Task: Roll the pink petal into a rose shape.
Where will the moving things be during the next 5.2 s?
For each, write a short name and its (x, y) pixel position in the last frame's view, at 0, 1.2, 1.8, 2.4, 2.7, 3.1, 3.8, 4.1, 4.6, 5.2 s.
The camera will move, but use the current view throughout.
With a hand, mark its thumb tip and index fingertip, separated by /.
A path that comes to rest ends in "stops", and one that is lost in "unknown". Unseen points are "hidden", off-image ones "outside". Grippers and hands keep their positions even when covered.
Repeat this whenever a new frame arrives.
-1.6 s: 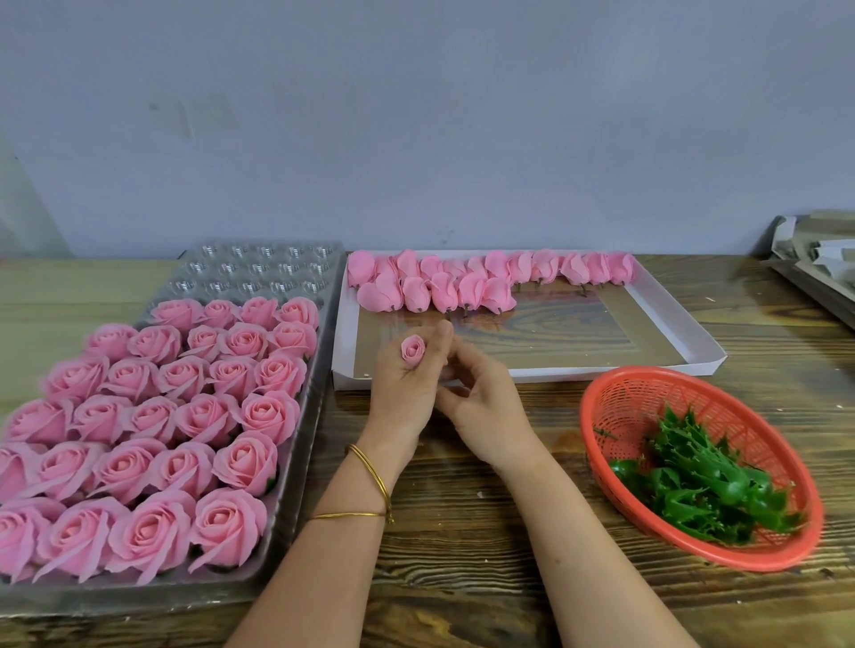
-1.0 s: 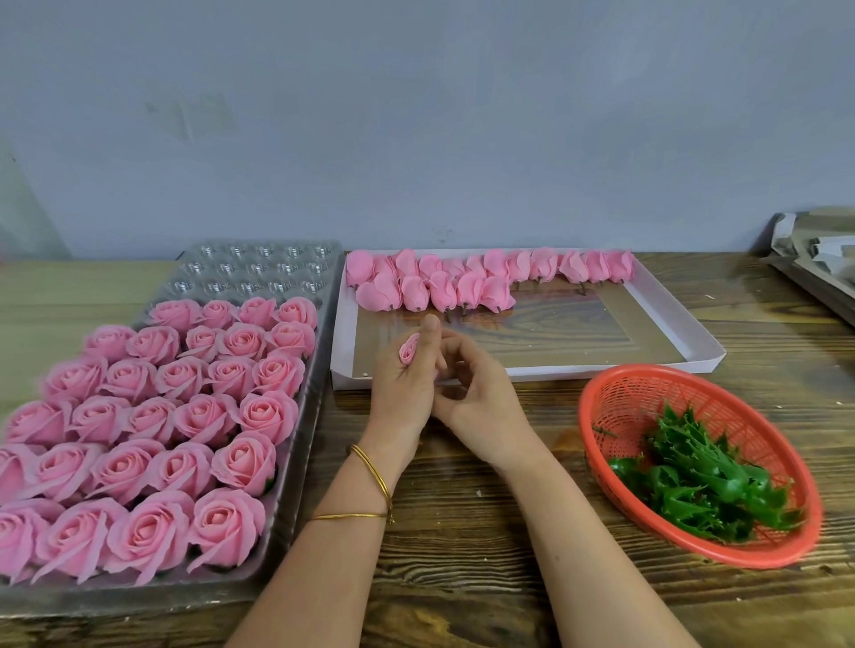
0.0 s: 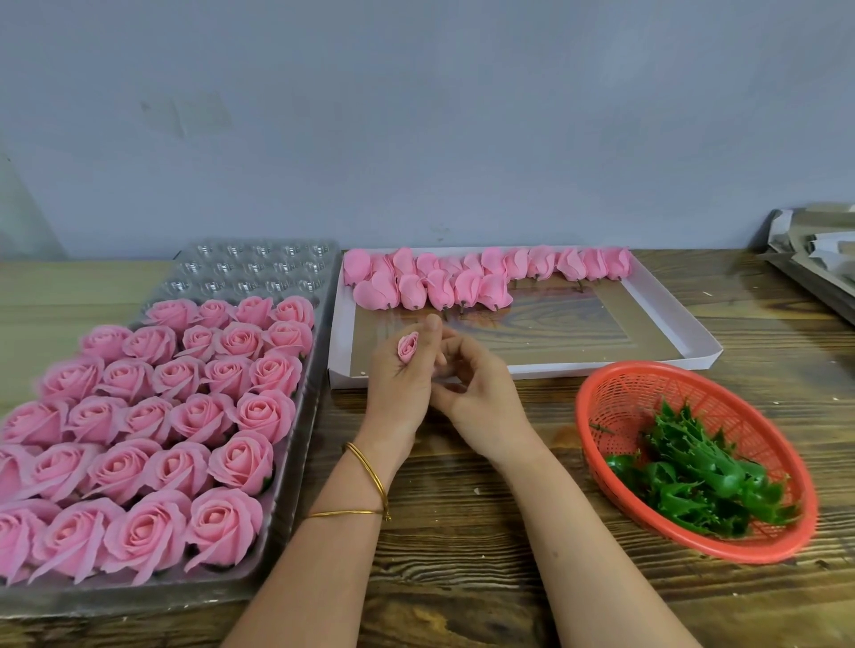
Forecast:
pink rose bud: (407, 347) (418, 365) (418, 367) (405, 352) stops
left hand: (440, 314)/(448, 347) (456, 337)/(456, 368) (457, 340)/(462, 353) (425, 317)/(436, 346) (440, 316)/(444, 353) (445, 323)/(442, 361) (441, 320)/(444, 363) (434, 313)/(433, 370) (437, 318)/(444, 353) (428, 313)/(439, 367)
right hand: (416, 386)/(420, 360) (419, 354)/(435, 347) (418, 356)/(430, 346) (448, 378)/(433, 353) (421, 387)/(420, 352) (421, 379)/(410, 362) (423, 385)/(413, 360) (423, 384)/(408, 364) (418, 384)/(414, 356) (418, 383)/(416, 354)

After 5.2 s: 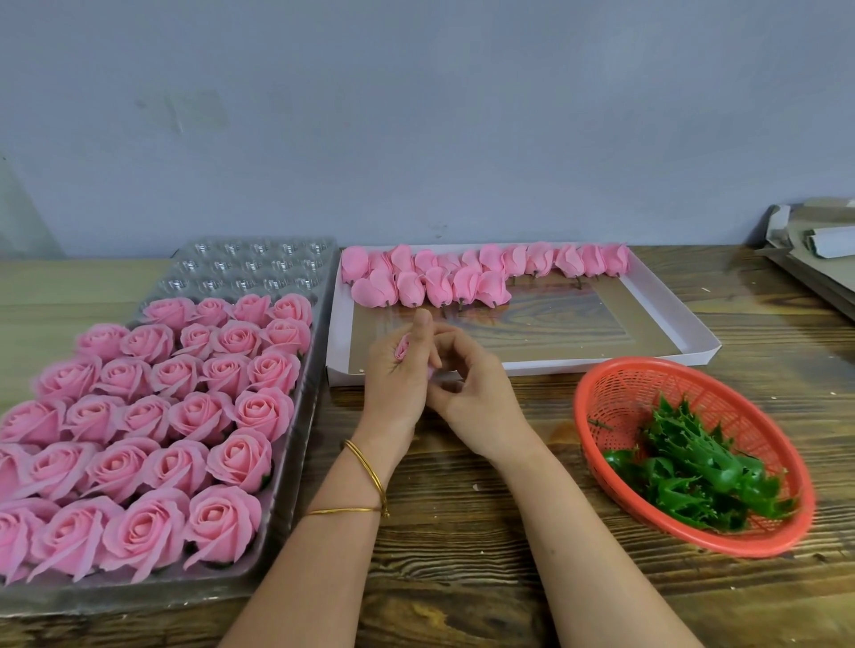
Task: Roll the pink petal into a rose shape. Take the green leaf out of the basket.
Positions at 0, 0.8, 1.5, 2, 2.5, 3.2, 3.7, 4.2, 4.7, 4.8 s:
green leaf calyx: hidden hidden hidden hidden hidden (669, 373) (651, 362) (677, 348) (655, 320) (638, 311)
left hand: (426, 309)/(437, 364) (421, 305)/(449, 337) (419, 303)/(436, 364) stops
right hand: (417, 380)/(414, 351) (431, 372)/(419, 332) (629, 338)/(619, 337) (626, 415)/(639, 400) (619, 401)/(633, 407) (648, 377)/(654, 373) (639, 330)/(659, 355) (671, 318)/(674, 353) (669, 294)/(649, 328) (653, 291)/(632, 316)

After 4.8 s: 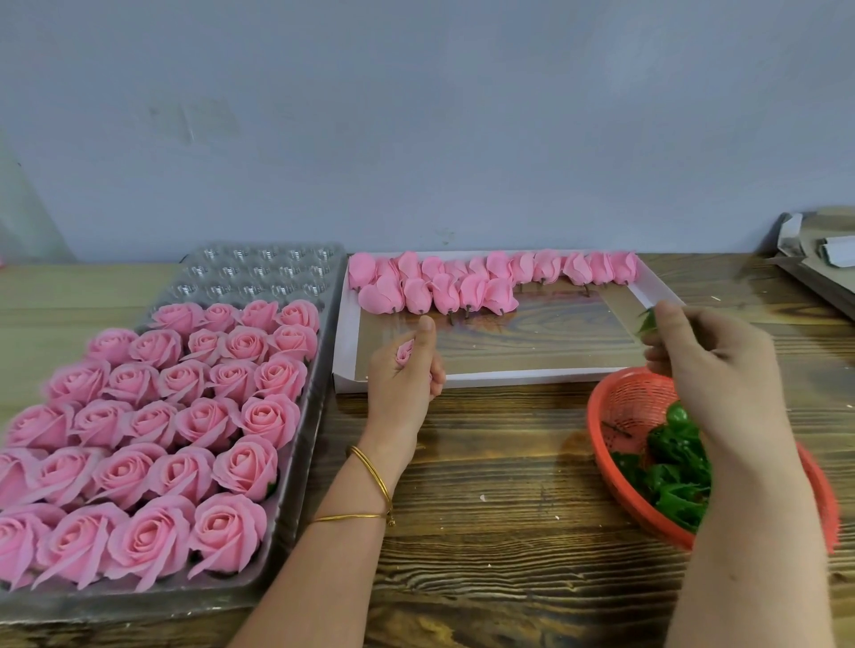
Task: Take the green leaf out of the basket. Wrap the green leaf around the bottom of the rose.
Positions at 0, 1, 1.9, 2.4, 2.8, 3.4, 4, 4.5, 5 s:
pink rose bud: (403, 353) (417, 367) (424, 364) (432, 363) (432, 364) (431, 363) (436, 368) stops
green leaf calyx: (649, 321) (478, 350) (444, 379) (447, 375) (447, 374) stops
left hand: (427, 315)/(442, 374) (404, 306)/(427, 356) (409, 304)/(443, 352) (421, 305)/(466, 337) (421, 306)/(463, 334) (423, 308)/(464, 343) (439, 315)/(474, 347) (444, 320)/(476, 350) (439, 315)/(475, 349)
right hand: (665, 301)/(643, 326) (481, 353)/(472, 334) (450, 397)/(439, 365) (450, 397)/(442, 364) (450, 397)/(442, 364) (443, 397)/(443, 357) (446, 397)/(438, 361) (444, 391)/(445, 363) (438, 393)/(441, 361)

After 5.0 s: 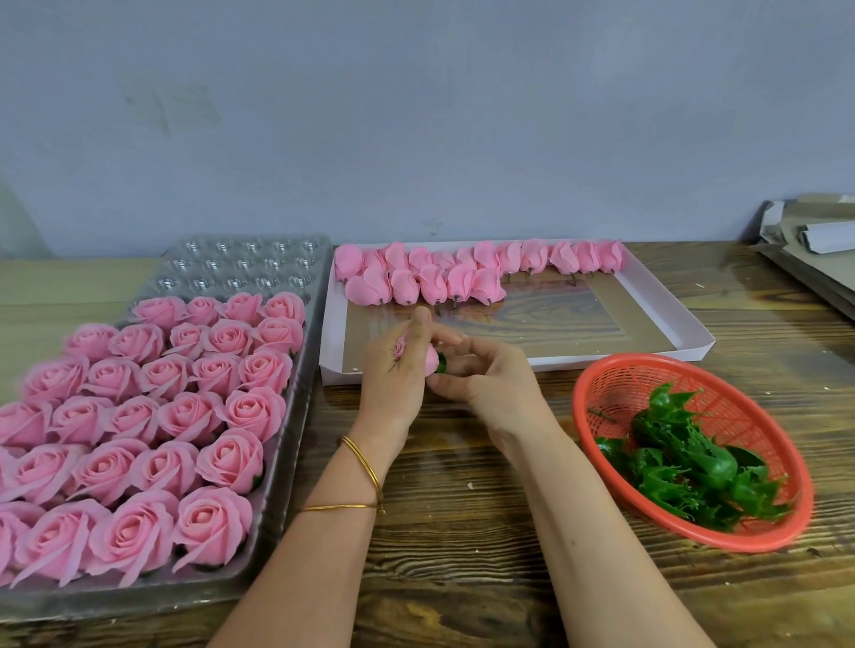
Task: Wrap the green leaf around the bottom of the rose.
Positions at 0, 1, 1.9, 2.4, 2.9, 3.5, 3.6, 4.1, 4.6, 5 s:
green leaf calyx: (440, 362) (427, 364) (424, 366) (429, 367) (424, 367) (422, 372) (420, 372) (422, 372) (420, 376) (418, 379)
left hand: (424, 305)/(460, 338) (409, 297)/(457, 324) (408, 300)/(451, 315) (416, 300)/(440, 355) (408, 302)/(446, 342) (411, 301)/(427, 359) (408, 301)/(421, 358) (412, 301)/(454, 322) (428, 309)/(461, 328) (449, 311)/(454, 313)
right hand: (424, 383)/(428, 351) (427, 370)/(426, 349) (426, 376)/(414, 353) (416, 383)/(417, 348) (426, 377)/(414, 352) (425, 379)/(412, 350) (427, 377)/(409, 351) (423, 377)/(416, 351) (418, 386)/(410, 357) (411, 384)/(415, 361)

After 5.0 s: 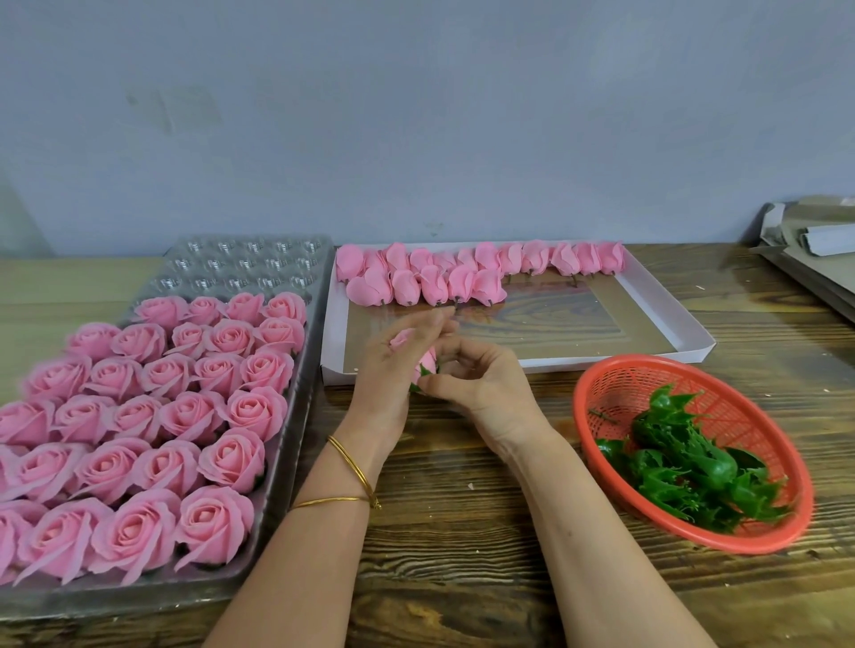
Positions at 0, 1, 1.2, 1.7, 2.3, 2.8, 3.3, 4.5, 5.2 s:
pink rose bud: (418, 353) (418, 343) (414, 341) (414, 346) (435, 363) (432, 365) (424, 356) (447, 372) (449, 362)
left hand: (450, 312)/(456, 314) (466, 343)/(468, 335) (454, 333)/(463, 338) (452, 328)/(450, 352) (476, 367)/(467, 364) (467, 366)/(485, 368) (459, 363)/(461, 358) (469, 373)/(472, 386) (454, 354)/(466, 375)
right hand: (412, 384)/(416, 362) (423, 381)/(456, 338) (422, 379)/(450, 338) (457, 343)/(457, 327) (437, 337)/(429, 337) (426, 343)/(412, 345) (434, 337)/(405, 327) (452, 321)/(426, 342) (413, 347)/(402, 346)

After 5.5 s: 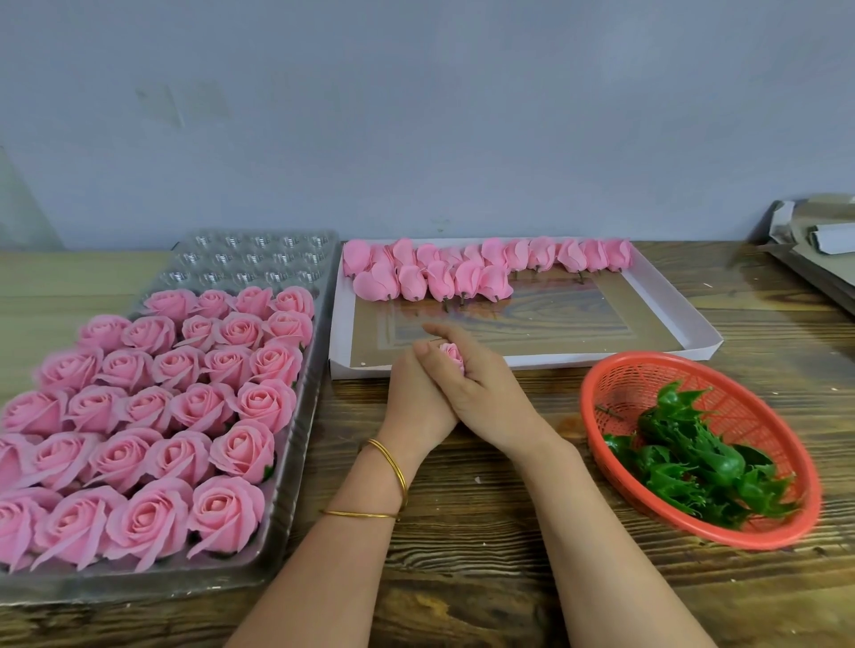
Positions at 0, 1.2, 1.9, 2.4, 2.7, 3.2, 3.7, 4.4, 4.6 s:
pink rose bud: (452, 355) (456, 383) (463, 366) (459, 365) (462, 372) (461, 375) (463, 374) (445, 369) (456, 358)
left hand: (460, 349)/(470, 375) (495, 384)/(495, 367) (483, 366)/(494, 380) (494, 397)/(499, 380) (492, 415)/(479, 392) (496, 425)/(485, 398) (490, 419)/(488, 396) (460, 364)/(492, 380) (460, 360)/(468, 382)
right hand: (418, 346)/(420, 323) (436, 330)/(409, 349) (412, 364)/(405, 347) (430, 351)/(422, 329) (465, 326)/(442, 347) (446, 328)/(414, 365) (456, 323)/(413, 340) (439, 329)/(436, 365) (432, 337)/(432, 369)

